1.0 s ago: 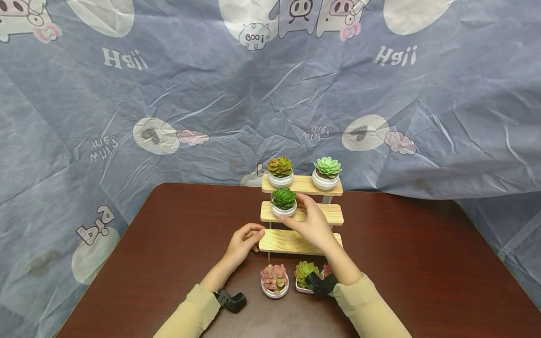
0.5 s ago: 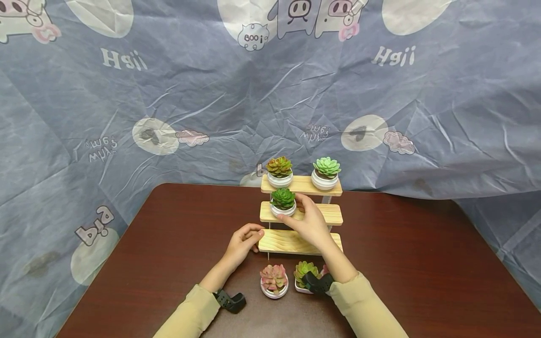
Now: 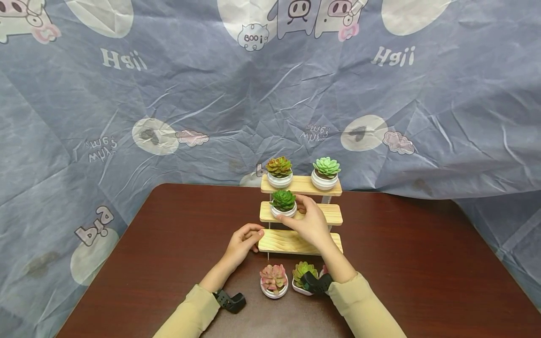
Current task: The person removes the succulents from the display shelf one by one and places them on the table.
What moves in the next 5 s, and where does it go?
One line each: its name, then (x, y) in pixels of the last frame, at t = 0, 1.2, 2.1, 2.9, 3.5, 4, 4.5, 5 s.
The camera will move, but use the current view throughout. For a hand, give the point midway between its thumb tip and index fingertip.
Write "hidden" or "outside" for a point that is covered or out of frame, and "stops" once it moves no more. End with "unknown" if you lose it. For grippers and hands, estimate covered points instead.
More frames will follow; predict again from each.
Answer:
dark green succulent in round white pot: (283, 204) (309, 216) (326, 233) (344, 239) (359, 246) (368, 248) (370, 251) (368, 256)
right hand: (293, 206) (315, 220) (334, 236) (351, 243) (366, 250) (375, 252) (378, 255) (377, 257)

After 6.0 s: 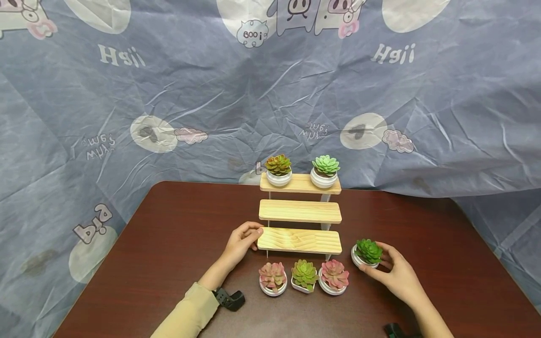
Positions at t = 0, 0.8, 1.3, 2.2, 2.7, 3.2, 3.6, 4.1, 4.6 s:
right hand: (375, 253) (373, 238) (367, 222) (352, 198) unknown

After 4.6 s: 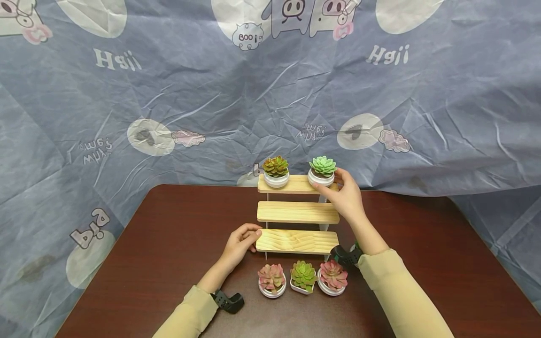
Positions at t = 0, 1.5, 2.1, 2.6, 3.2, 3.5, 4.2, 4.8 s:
pale mint succulent in round white pot: (321, 172) (345, 185) (355, 204) (363, 219) (368, 235) (370, 242) (372, 259) (374, 269)
right hand: (331, 176) (352, 191) (362, 211) (372, 226) (376, 242) (379, 248) (380, 265) (382, 274)

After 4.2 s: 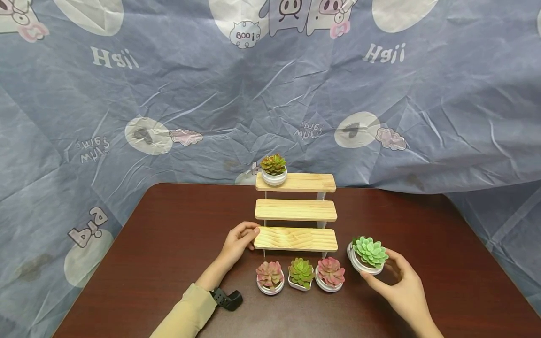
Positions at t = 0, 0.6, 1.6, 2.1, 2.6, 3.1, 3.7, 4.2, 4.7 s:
pale mint succulent in round white pot: (369, 255) (371, 266) (370, 278) (366, 281) (364, 284) stops
right hand: (377, 261) (379, 270) (379, 283) (375, 286) (372, 287) (371, 287) (372, 286) (376, 280) (373, 273)

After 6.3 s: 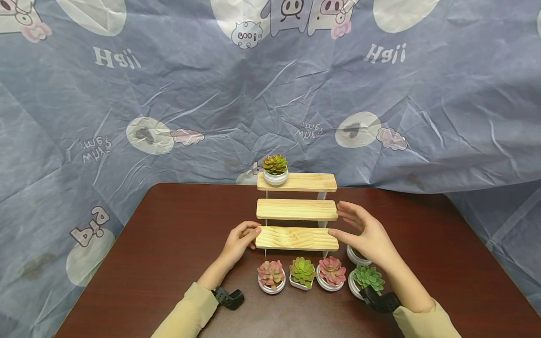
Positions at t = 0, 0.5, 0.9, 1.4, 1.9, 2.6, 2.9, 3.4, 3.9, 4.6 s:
olive-orange succulent in round white pot: (276, 169) (276, 169) (276, 169) (276, 169) (276, 169) (276, 169) (275, 168) (275, 168) (276, 169) (287, 172)
right hand: (340, 217) (332, 206) (324, 197) (314, 187) (305, 178) (294, 173) (288, 172) (284, 170) (285, 171) (295, 175)

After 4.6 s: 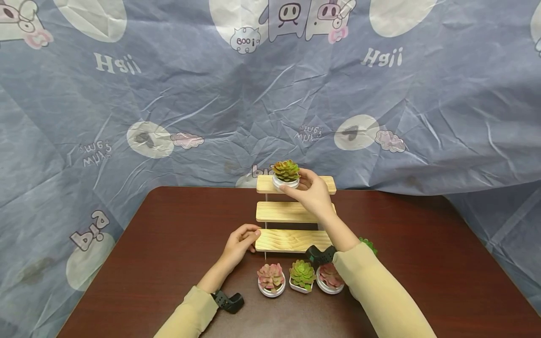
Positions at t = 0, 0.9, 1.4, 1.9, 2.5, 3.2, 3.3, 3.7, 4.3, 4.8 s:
olive-orange succulent in round white pot: (287, 175) (314, 188) (338, 201) (364, 210) (386, 220) (394, 237) (394, 240) (393, 245) (390, 248) (388, 249)
right hand: (294, 178) (322, 192) (345, 204) (370, 215) (394, 224) (403, 241) (403, 242) (402, 248) (398, 251) (397, 252)

